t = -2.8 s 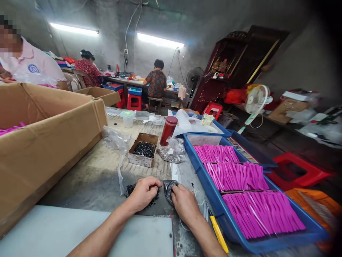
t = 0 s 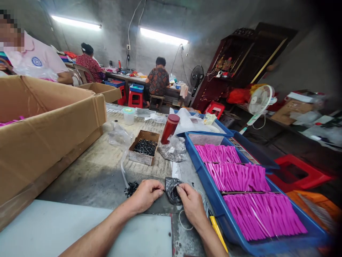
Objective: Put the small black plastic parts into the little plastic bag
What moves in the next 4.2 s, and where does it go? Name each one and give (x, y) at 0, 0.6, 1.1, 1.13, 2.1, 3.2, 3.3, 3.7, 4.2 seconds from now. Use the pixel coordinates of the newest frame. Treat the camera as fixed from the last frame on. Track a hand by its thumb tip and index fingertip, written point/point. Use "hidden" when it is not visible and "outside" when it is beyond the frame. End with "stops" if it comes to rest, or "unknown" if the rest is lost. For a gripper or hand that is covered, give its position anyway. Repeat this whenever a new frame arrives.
small black plastic part: hidden (168, 193) (169, 193) (169, 193) (169, 192) (168, 193) (168, 193) (157, 169) hidden
left hand: (160, 192)/(163, 197) (168, 196)/(168, 199) (170, 195)/(167, 195) (169, 194)/(167, 195) (170, 193)/(168, 195) (166, 195)/(168, 199) (167, 194)/(168, 199) (155, 171)/(156, 172) (146, 146)/(150, 146)
right hand: (179, 187)/(176, 192) (177, 187)/(176, 195) (173, 188)/(171, 194) (172, 188)/(171, 194) (173, 189)/(172, 197) (171, 190)/(169, 200) (170, 190)/(169, 198) (181, 189)/(176, 188) (184, 191)/(179, 189)

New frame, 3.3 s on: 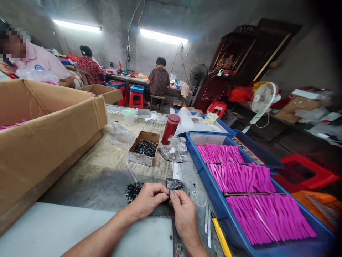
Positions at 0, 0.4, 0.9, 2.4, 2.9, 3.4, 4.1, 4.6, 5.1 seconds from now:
small black plastic part: (169, 195) (157, 170) hidden hidden hidden hidden hidden hidden hidden
left hand: (167, 196)/(169, 201) (155, 173)/(156, 174) (146, 147)/(150, 147) (145, 181)/(148, 185) (145, 184)/(149, 187) (147, 182)/(150, 186) (151, 183)/(154, 186) (160, 182)/(160, 181) (161, 183)/(160, 183)
right hand: (171, 192)/(169, 200) (182, 191)/(178, 190) (185, 192)/(180, 191) (185, 192)/(179, 192) (186, 192)/(180, 193) (186, 192)/(180, 193) (189, 191)/(181, 191) (182, 191)/(175, 192) (176, 189)/(173, 193)

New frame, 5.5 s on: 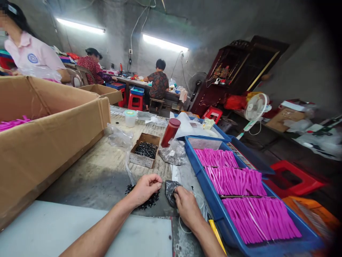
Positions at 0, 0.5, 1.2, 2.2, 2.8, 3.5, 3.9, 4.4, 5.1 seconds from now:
small black plastic part: (162, 183) (164, 187) (166, 189) (170, 192) stops
left hand: (161, 186)/(161, 186) (162, 190)/(163, 191) (168, 187)/(166, 189) (171, 193)/(171, 197) (167, 193)/(172, 196) (171, 193)/(170, 197) stops
right hand: (178, 194)/(174, 197) (180, 197)/(173, 191) (180, 197)/(172, 194) (169, 196)/(171, 193) (169, 195)/(170, 190) (176, 189)/(175, 193) (176, 189)/(174, 195) stops

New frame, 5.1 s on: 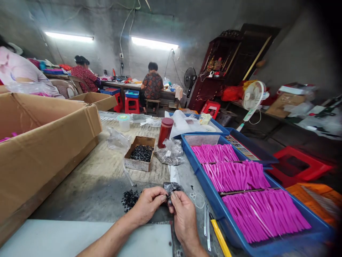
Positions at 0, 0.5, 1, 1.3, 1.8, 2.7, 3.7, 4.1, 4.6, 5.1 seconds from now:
small black plastic part: (168, 197) (169, 197) (169, 197) (168, 197) (168, 197) (160, 186) hidden hidden hidden hidden
left hand: (167, 197)/(169, 202) (169, 199)/(169, 204) (167, 199)/(169, 205) (167, 198)/(169, 204) (166, 198)/(169, 205) (157, 188)/(159, 193) (142, 192)/(144, 193) (141, 192)/(144, 194) (146, 183)/(153, 179) (149, 187)/(151, 185)
right hand: (172, 193)/(170, 200) (173, 192)/(172, 201) (173, 192)/(172, 201) (172, 194)/(171, 202) (171, 195)/(171, 204) (172, 196)/(170, 192) (179, 195)/(174, 195) (180, 194)/(176, 195) (188, 194)/(183, 193) (175, 196)/(171, 199)

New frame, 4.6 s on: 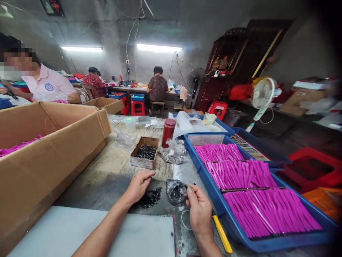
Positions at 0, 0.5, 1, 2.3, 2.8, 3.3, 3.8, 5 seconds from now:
small black plastic part: hidden (155, 180) (159, 182) (164, 191) (165, 192) (166, 192) (166, 192) (166, 195)
left hand: (149, 179)/(156, 176) (153, 182)/(155, 181) (156, 187)/(160, 184) (164, 191)/(163, 194) (165, 191)/(164, 194) (166, 191)/(164, 195) (166, 193)/(164, 196) (167, 197)/(166, 202)
right hand: (188, 188)/(184, 188) (177, 192)/(173, 195) (177, 192)/(174, 194) (170, 198)/(169, 191) (166, 196)/(168, 191) stops

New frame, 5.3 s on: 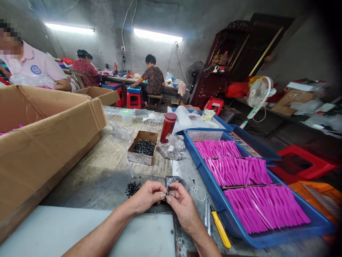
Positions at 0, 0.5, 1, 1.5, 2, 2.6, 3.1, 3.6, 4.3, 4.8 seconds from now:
small black plastic part: (167, 193) (156, 176) hidden hidden hidden hidden hidden hidden hidden hidden
small black plastic part: hidden hidden hidden hidden hidden (157, 178) (157, 180) (158, 179) (161, 183) (168, 186)
left hand: (169, 196)/(167, 200) (157, 175)/(155, 177) (140, 148)/(145, 148) (139, 178)/(141, 179) (153, 178)/(155, 181) (154, 181)/(157, 178) (158, 183)/(156, 180) (158, 181)/(158, 179) (163, 186)/(161, 188) (168, 187)/(169, 193)
right hand: (167, 196)/(168, 188) (172, 192)/(174, 185) (177, 192)/(177, 186) (179, 191)/(178, 186) (183, 188)/(181, 185) (179, 191)/(173, 193) (178, 190)/(173, 192) (179, 191)/(174, 193) (179, 194)/(174, 189) (169, 188)/(172, 183)

